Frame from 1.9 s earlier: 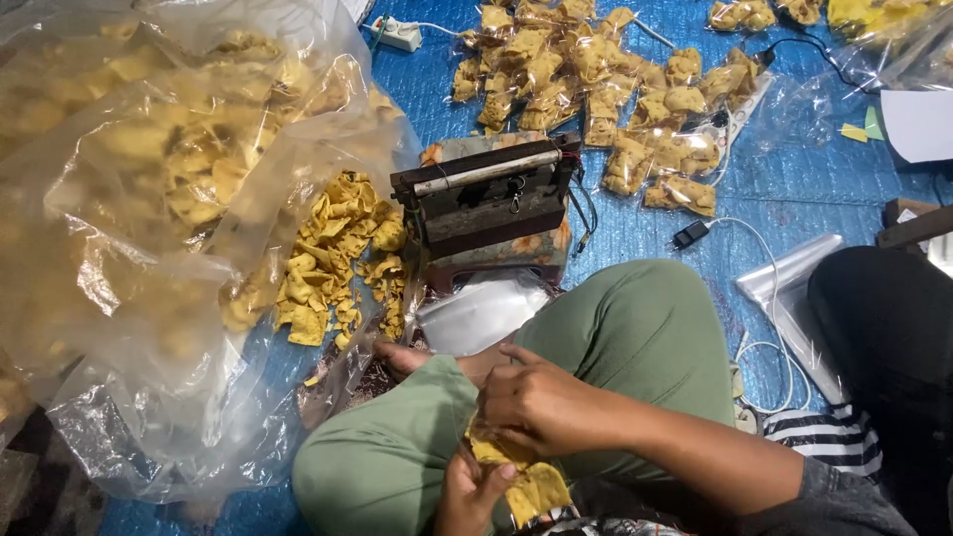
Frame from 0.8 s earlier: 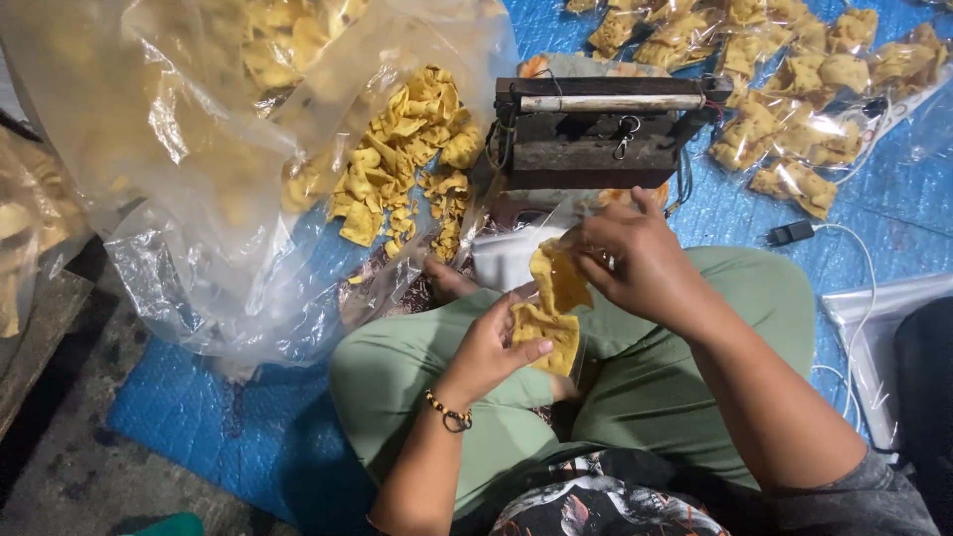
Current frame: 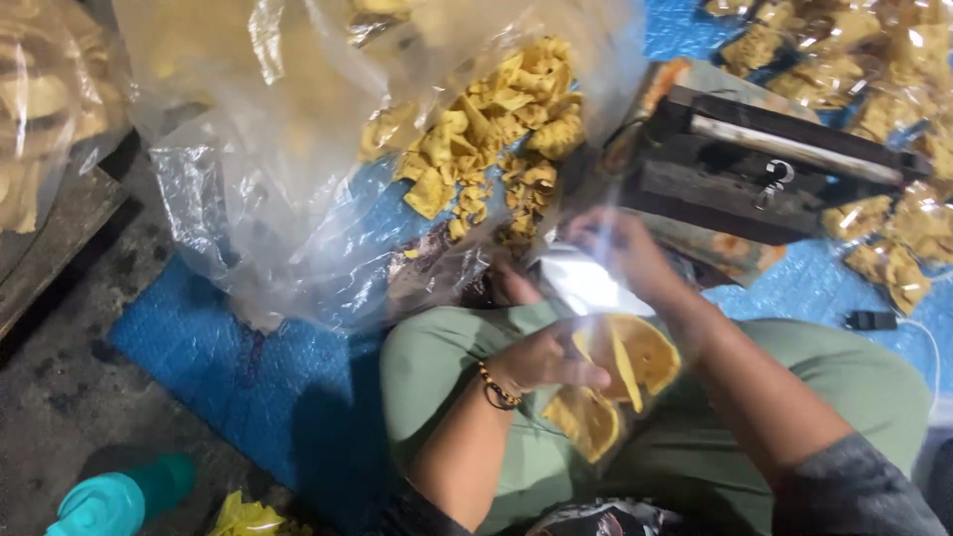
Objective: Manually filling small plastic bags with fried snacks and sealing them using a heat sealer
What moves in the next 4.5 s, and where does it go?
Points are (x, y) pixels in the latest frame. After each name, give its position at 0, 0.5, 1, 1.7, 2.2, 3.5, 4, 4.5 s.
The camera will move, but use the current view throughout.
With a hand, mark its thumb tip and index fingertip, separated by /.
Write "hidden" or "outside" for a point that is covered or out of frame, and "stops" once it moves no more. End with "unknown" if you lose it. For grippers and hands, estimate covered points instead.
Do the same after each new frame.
small clear plastic snack bag: (608, 380) (601, 362) (548, 249) (606, 351) (630, 417) (713, 440) (772, 289) (714, 260)
handful of small yellow fried chips: hidden (473, 195) (531, 134) (621, 341) (643, 426) hidden hidden hidden
left hand: (613, 388)/(624, 350) (556, 371)/(598, 309) (546, 275)/(535, 235) (632, 365)/(617, 311) (666, 462)/(648, 382) (698, 414)/(726, 382) (784, 259)/(782, 258) (704, 186)/(698, 187)
right hand: (577, 240)/(571, 232) (472, 210)/(464, 190) (528, 151)/(524, 127) (653, 362)/(653, 329) (754, 439)/(755, 354) (804, 450)/(812, 436) (894, 271)/(877, 260) (807, 211)/(803, 210)

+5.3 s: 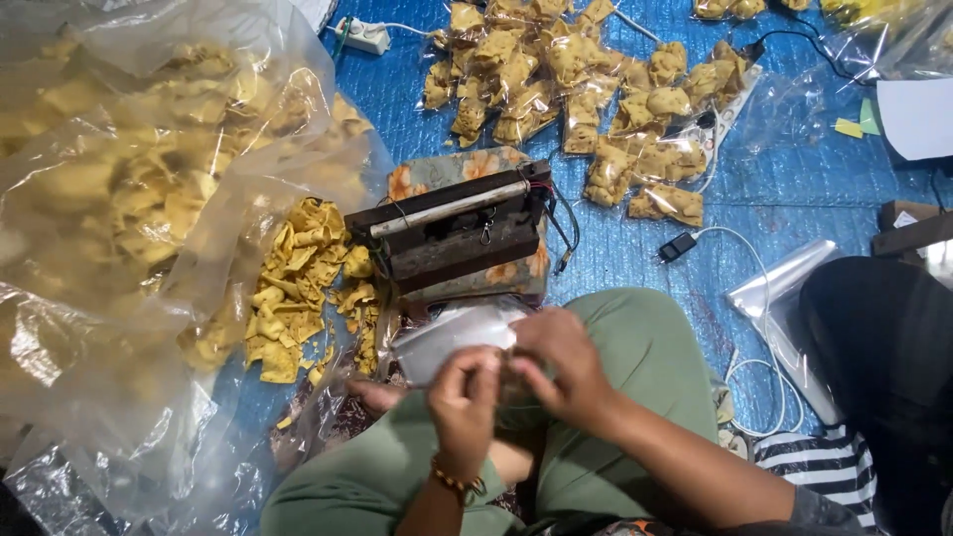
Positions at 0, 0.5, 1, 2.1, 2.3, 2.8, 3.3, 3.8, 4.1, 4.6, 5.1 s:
small clear plastic snack bag: (514, 384) (499, 501) outside outside outside (533, 47) hidden hidden hidden hidden hidden
small clear plastic snack bag: hidden hidden hidden hidden hidden hidden hidden hidden hidden (450, 352) (466, 422)
left hand: (495, 366)/(494, 359) (443, 491)/(450, 477) outside outside outside (407, 416)/(406, 385) (453, 371)/(433, 348) (455, 365)/(435, 342) (448, 363)/(432, 346) (466, 386)/(452, 356) (481, 458)/(465, 422)
right hand: (514, 364)/(511, 338) (538, 444)/(538, 449) (794, 279)/(808, 229) outside outside (574, 306)/(545, 280) (551, 315)/(543, 297) (549, 305)/(540, 292) (548, 305)/(539, 293) (545, 314)/(539, 300) (479, 437)/(466, 405)

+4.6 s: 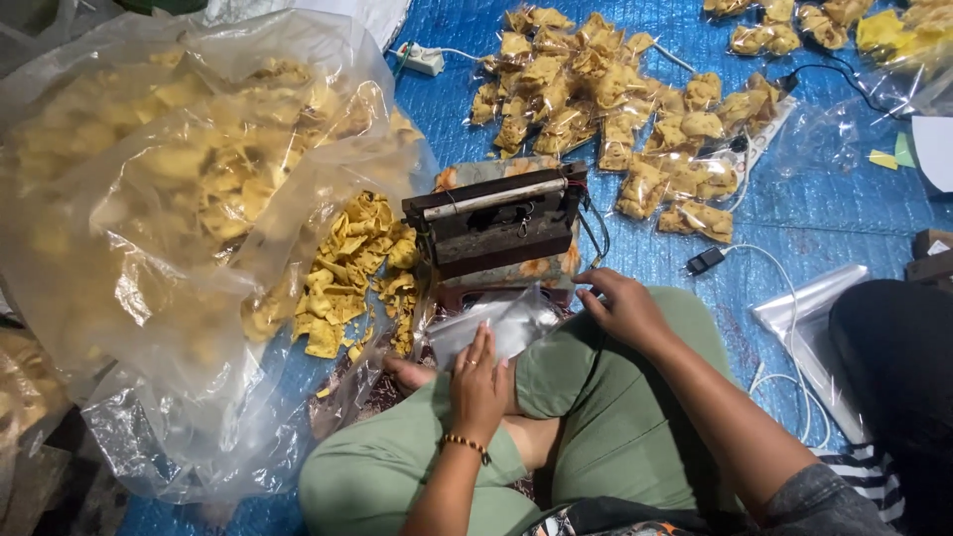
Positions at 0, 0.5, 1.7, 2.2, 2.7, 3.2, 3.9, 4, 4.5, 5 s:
small clear plastic snack bag: (488, 328) (503, 386) (480, 427) (494, 423) (485, 447) (462, 437) (299, 351) (289, 340) (268, 331) (328, 312)
left hand: (502, 360)/(490, 331) (516, 421)/(504, 383) (471, 453)/(452, 407) (476, 450)/(452, 392) (480, 455)/(476, 424) (454, 440)/(439, 408) (256, 348)/(231, 339) (252, 350)/(233, 340) (243, 354)/(235, 341) (297, 318)/(302, 303)
right hand: (582, 294)/(576, 282) (515, 401)/(503, 371) (507, 443)/(509, 441) (517, 393)/(517, 398) (514, 446)/(505, 435) (484, 429)/(469, 406) (397, 304)/(392, 295) (374, 280)/(374, 268) (339, 254)/(340, 248) (329, 240)/(328, 243)

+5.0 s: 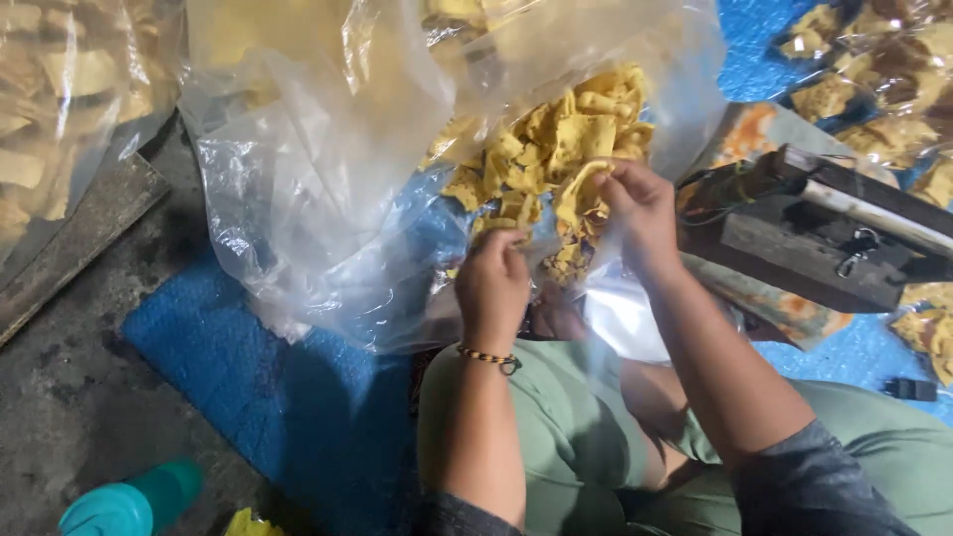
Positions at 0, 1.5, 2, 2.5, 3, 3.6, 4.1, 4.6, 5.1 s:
small clear plastic snack bag: (548, 265) (590, 262) (589, 262) (591, 275) (580, 264) (553, 277) (466, 263) stops
bunch of large yellow fried chips: (579, 194) (597, 236) (589, 249) (589, 260) (576, 257) (547, 276) (466, 263) stops
left hand: (507, 249)/(523, 235) (551, 268)/(557, 222) (560, 268)/(569, 233) (569, 278)/(576, 225) (609, 292)/(569, 203) (575, 259)/(552, 238) (442, 225)/(426, 227) (446, 227)/(435, 223) (450, 227)/(441, 225)
right hand: (596, 180)/(592, 182) (627, 278)/(637, 276) (660, 253)/(657, 229) (597, 284)/(593, 250) (618, 223)/(617, 221) (590, 199)/(579, 193) (586, 241)/(583, 229) (590, 233)/(581, 227) (582, 245)/(581, 233)

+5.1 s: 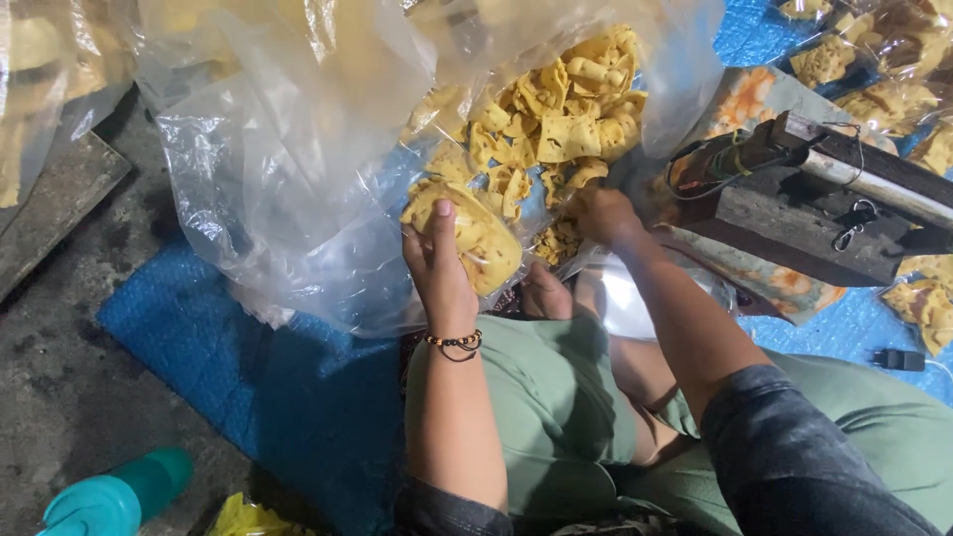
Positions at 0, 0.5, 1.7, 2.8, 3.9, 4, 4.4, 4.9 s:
small clear plastic snack bag: (468, 238) (468, 235) (559, 233) (568, 237) (642, 424) (664, 468) (689, 530) outside
few yellow fried chip pieces: hidden (580, 189) (632, 175) (662, 125) hidden hidden hidden hidden
left hand: (442, 200)/(433, 199) (447, 194)/(435, 192) (574, 261)/(546, 194) (565, 265)/(541, 201) (623, 392)/(609, 380) (646, 419)/(625, 413) (698, 506)/(682, 435) outside/(758, 464)
right hand: (579, 218)/(578, 205) (581, 199)/(577, 191) (630, 203)/(638, 194) (668, 139)/(662, 83) (737, 438)/(727, 411) (759, 472)/(755, 448) outside/(776, 476) (793, 530)/(803, 520)

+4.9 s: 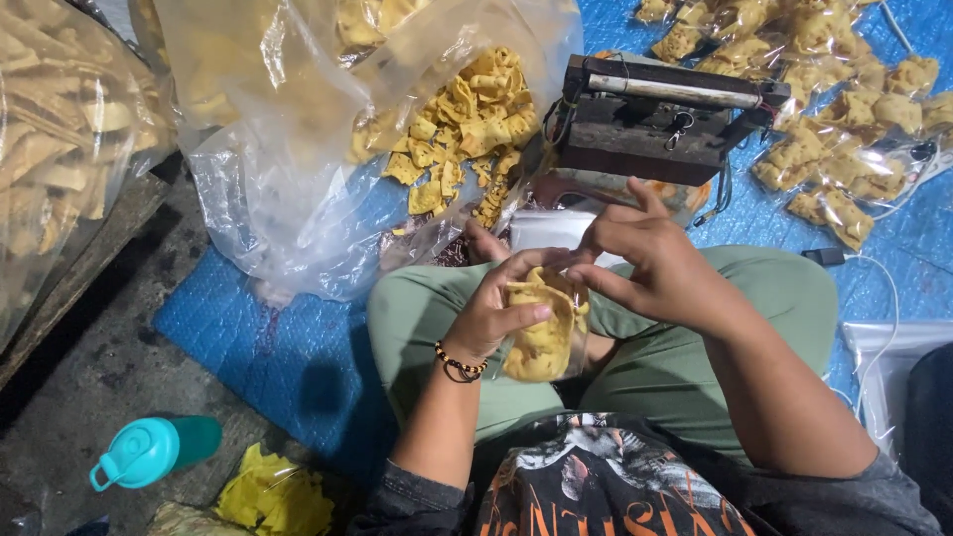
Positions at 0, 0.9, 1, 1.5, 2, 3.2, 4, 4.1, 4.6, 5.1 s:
small clear plastic snack bag: (543, 323) (544, 329) (538, 321) (556, 307) (565, 292) (662, 182) (667, 188) (669, 190) (602, 265) (630, 247)
left hand: (557, 312)/(566, 248) (562, 321)/(569, 256) (552, 317)/(548, 245) (574, 314)/(570, 253) (519, 258)/(535, 258) (636, 124)/(636, 125) (643, 122)/(642, 128) (652, 139)/(649, 144) (565, 197)/(570, 205) (640, 222)/(633, 185)
right hand: (577, 272)/(588, 268) (619, 266)/(618, 267) (660, 237)/(654, 230) (602, 266)/(598, 269) (618, 253)/(621, 262) (722, 128)/(723, 131) (733, 136)/(730, 135) (738, 141)/(745, 128) (701, 229)/(686, 227) (608, 303)/(616, 280)

